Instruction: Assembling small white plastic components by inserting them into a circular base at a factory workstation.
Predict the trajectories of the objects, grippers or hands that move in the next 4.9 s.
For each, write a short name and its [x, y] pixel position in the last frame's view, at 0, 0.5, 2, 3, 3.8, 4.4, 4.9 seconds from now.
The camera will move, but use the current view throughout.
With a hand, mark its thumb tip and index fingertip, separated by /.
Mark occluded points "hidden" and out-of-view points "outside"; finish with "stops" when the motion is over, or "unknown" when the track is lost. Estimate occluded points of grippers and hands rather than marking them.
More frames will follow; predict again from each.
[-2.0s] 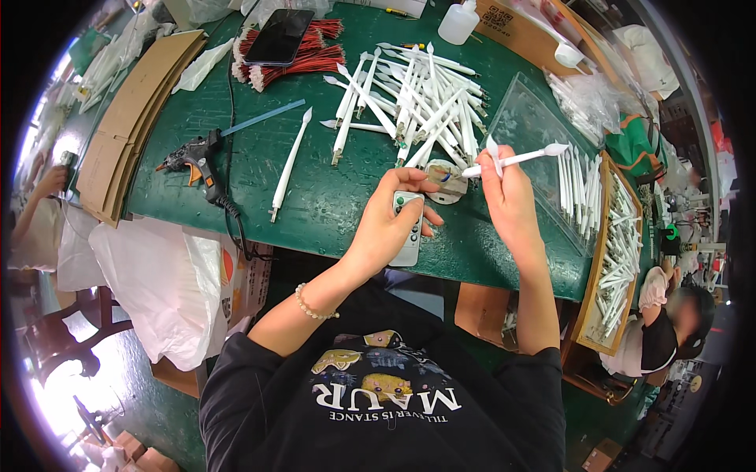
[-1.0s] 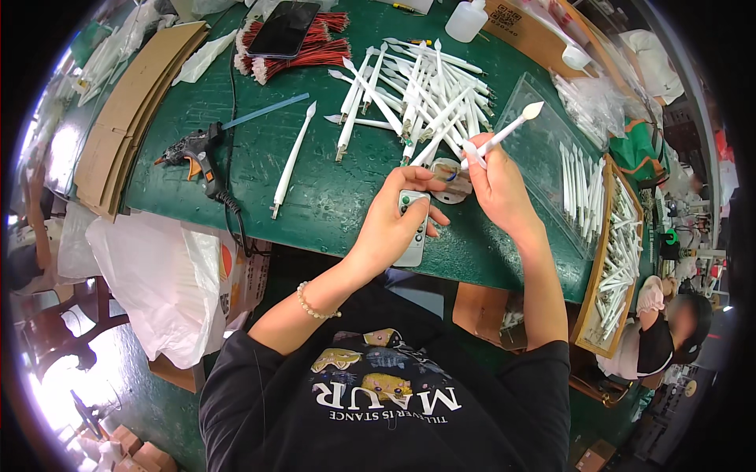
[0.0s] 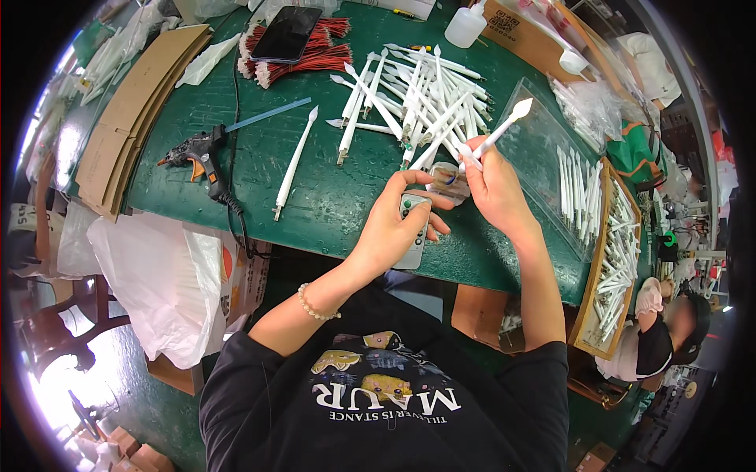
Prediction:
white LED taper candle: [470, 157] [470, 158] [510, 149] [502, 138] hidden hidden hidden
large pile of white LED candles: [425, 101] [425, 101] [425, 101] [425, 101] [431, 103] [417, 94] [418, 83]
left hand: [426, 204]/[429, 182] [426, 204]/[428, 184] [427, 206]/[430, 185] [428, 207]/[430, 183] [396, 173]/[395, 149] [420, 160]/[399, 117] [418, 120]/[397, 81]
right hand: [466, 159]/[466, 149] [466, 160]/[466, 150] [471, 157]/[471, 163] [464, 149]/[472, 166] [466, 105]/[483, 114] [431, 90]/[438, 84] [448, 68]/[455, 60]

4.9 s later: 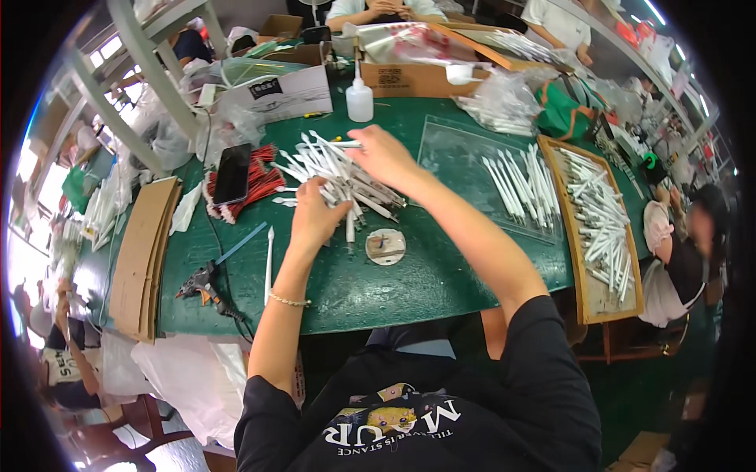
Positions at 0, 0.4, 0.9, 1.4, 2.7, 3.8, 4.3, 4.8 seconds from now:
bunch of white LED candles: [519, 186] [518, 190] [513, 185] [512, 172] [541, 159] [495, 209] [477, 208] [454, 213]
small gray remote control: hidden hidden hidden [324, 275] [324, 275] [349, 295] stops
left hand: [351, 205]/[325, 180] [348, 200]/[323, 179] [337, 217]/[313, 196] [338, 255]/[320, 234] [348, 263]/[336, 243] [370, 267]/[368, 251] [368, 266]/[367, 252] [366, 261]/[364, 247]
right hand: [356, 151]/[360, 140] [518, 173]/[542, 177] [494, 189]/[525, 178] [515, 185]/[521, 171] [535, 165]/[539, 159] [472, 204]/[475, 196] [460, 202]/[461, 196] [435, 215]/[435, 212]

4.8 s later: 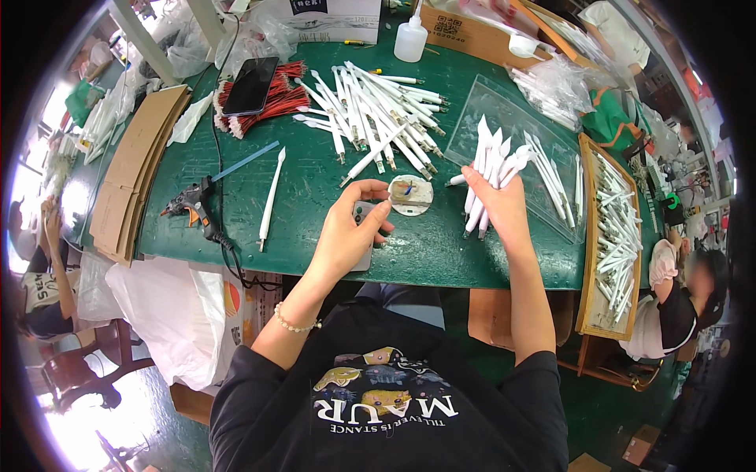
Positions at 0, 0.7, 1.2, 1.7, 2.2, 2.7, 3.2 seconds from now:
bunch of white LED candles: [491, 177] [490, 175] [491, 164] [472, 159] [462, 153] [459, 151] [458, 148]
left hand: [385, 205]/[385, 189] [390, 201]/[390, 189] [402, 203]/[404, 189] [389, 199]/[389, 181] [386, 205]/[387, 184] stops
right hand: [470, 174]/[469, 171] [467, 170]/[470, 170] [460, 160]/[464, 156] [444, 153]/[448, 155] [433, 151]/[440, 150] [430, 148]/[436, 148] [430, 144]/[438, 142]

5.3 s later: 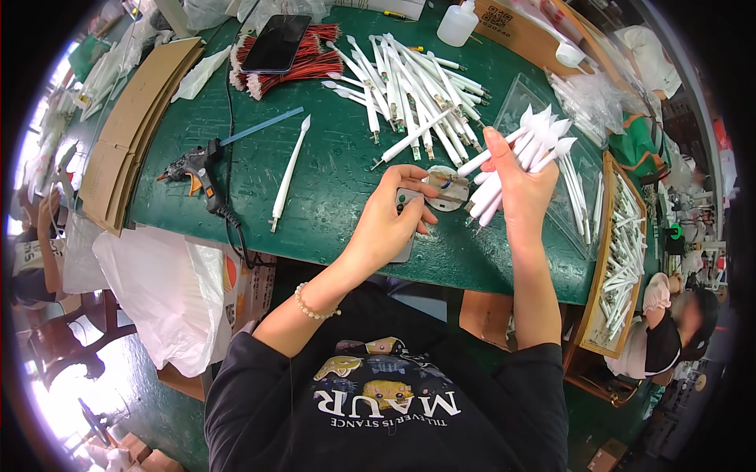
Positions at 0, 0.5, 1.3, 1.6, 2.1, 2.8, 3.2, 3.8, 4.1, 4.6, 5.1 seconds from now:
right hand: [491, 133]/[498, 144] [483, 133]/[491, 148] stops

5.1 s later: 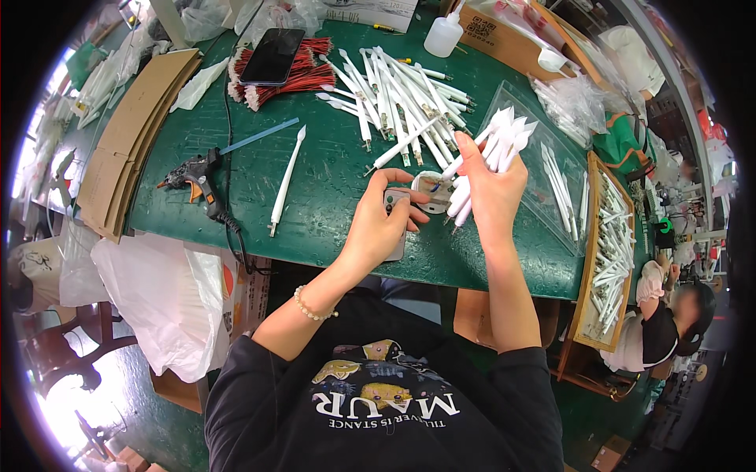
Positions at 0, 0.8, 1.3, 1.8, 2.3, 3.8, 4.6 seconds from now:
bunch of white LED candles: [490, 160] [490, 164] [490, 87] [495, 102] [502, 155] [488, 159] [479, 160]
small gray remote control: [395, 224] [402, 216] [400, 207] [400, 214] [408, 232] [403, 225] [401, 227]
left hand: [406, 198]/[408, 180] [410, 199]/[410, 182] [409, 200]/[413, 180] [422, 197]/[425, 182] [439, 209]/[440, 208] [415, 199]/[414, 180] [415, 202]/[414, 184]
right hand: [462, 135]/[472, 149] [467, 139]/[472, 153] [464, 63]/[481, 85] [476, 73]/[475, 91] [484, 129]/[480, 145] [457, 142]/[471, 152] [451, 146]/[463, 147]

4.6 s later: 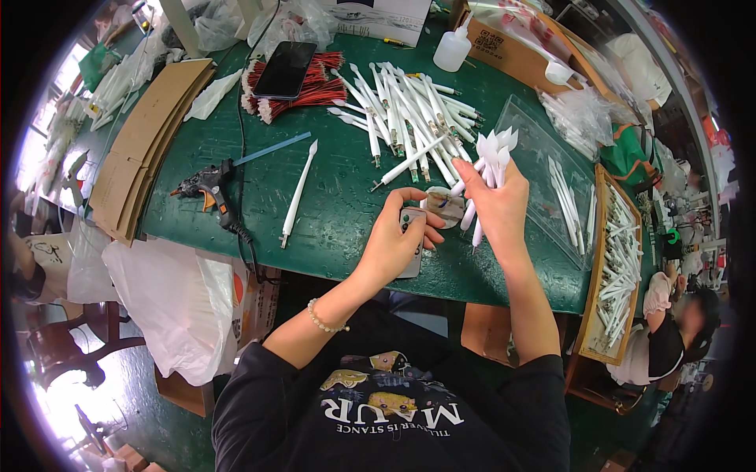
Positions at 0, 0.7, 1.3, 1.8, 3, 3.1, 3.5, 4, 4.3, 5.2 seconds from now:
bunch of white LED candles: [487, 177] [491, 177] [486, 179] [491, 178] [493, 185] [495, 182] [487, 175] [485, 175] [483, 172] [491, 146]
left hand: [423, 217]/[423, 199] [426, 217]/[426, 197] [422, 212]/[425, 193] [426, 216]/[428, 192] [423, 217]/[424, 194] [424, 218]/[426, 194] [412, 210]/[409, 186] [416, 213]/[412, 190] [418, 213]/[413, 191] [417, 216]/[416, 195]
right hand: [459, 163]/[471, 163] [462, 164]/[472, 164] [466, 161]/[476, 163] [469, 159]/[479, 160] [472, 162]/[482, 169] [474, 163]/[484, 170] [462, 164]/[474, 156] [458, 164]/[472, 158] [457, 161]/[472, 157] [463, 134]/[479, 140]

